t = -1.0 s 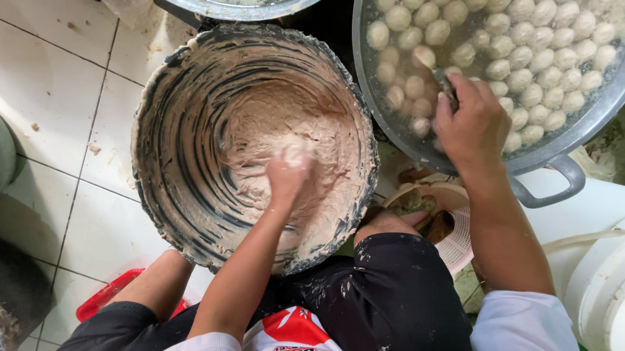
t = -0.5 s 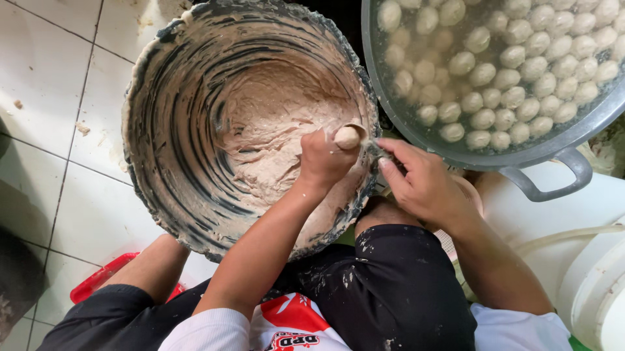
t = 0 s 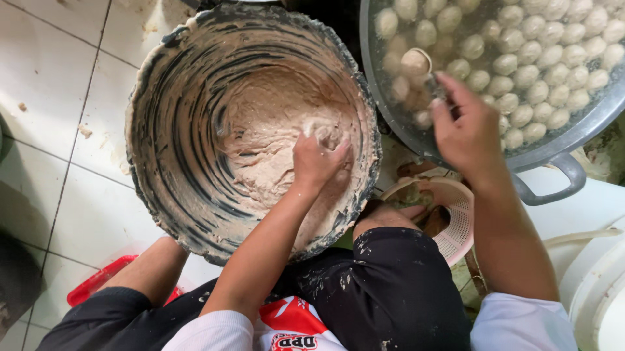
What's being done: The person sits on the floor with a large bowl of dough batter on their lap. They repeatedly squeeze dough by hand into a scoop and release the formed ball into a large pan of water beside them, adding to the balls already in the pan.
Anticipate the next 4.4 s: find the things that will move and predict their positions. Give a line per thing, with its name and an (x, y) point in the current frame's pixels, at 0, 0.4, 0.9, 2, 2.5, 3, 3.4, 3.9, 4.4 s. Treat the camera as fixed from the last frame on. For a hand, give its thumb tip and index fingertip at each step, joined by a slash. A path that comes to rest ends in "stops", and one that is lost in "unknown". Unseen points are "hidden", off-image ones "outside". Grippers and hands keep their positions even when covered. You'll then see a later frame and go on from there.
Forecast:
small metal scoop spoon: (428, 78) (362, 148) (425, 72) (451, 87) (411, 130) (388, 155) (451, 130) (383, 160) (485, 114)
pinkish dough batter: (285, 135) (283, 137) (292, 145) (292, 144) (285, 138) (285, 137) (286, 134) (285, 137) (290, 138)
dough ball: hidden (345, 142) (415, 52) hidden hidden hidden hidden hidden hidden
left hand: (347, 139)/(333, 128) (358, 145)/(353, 141) (286, 103)/(256, 104) (264, 116)/(256, 119) (355, 140)/(339, 138) (347, 148)/(332, 141) (360, 148)/(348, 144) (342, 160)/(332, 154) (313, 192)/(300, 192)
right hand: (435, 100)/(439, 72) (381, 165)/(372, 145) (423, 97)/(430, 70) (446, 107)/(458, 80) (421, 143)/(418, 132) (401, 172)/(394, 154) (447, 149)/(445, 138) (392, 177)/(383, 159) (481, 133)/(499, 116)

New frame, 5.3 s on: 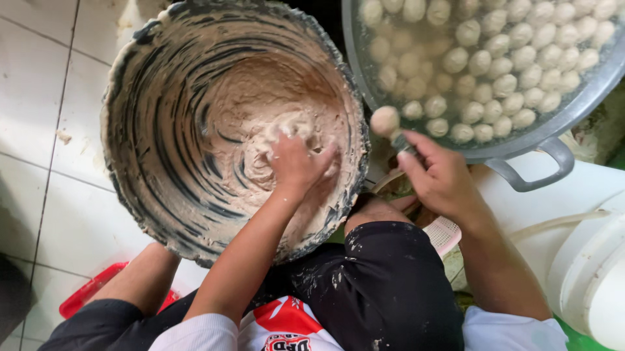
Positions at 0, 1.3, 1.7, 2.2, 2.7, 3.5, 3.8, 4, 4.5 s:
small metal scoop spoon: (396, 137) (449, 84) (362, 159) (458, 115) (364, 155) (390, 126) (354, 145) (375, 115) (367, 134)
dough ball: hidden hidden hidden hidden hidden hidden (339, 135) (361, 99) hidden
left hand: (333, 146)/(309, 143) (339, 137)/(327, 136) (356, 150)/(347, 141) (344, 141)/(332, 138) (352, 148)/(335, 137) (349, 135)/(334, 130) (350, 136)/(343, 132) (334, 128)/(312, 131) (350, 133)/(338, 125)
right hand: (403, 157)/(399, 136) (442, 111)/(448, 92) (378, 173)/(368, 155) (452, 137)/(457, 118) (378, 173)/(366, 156) (405, 143)/(400, 134) (366, 162)/(358, 141) (387, 136)/(380, 111) (384, 149)/(380, 125)

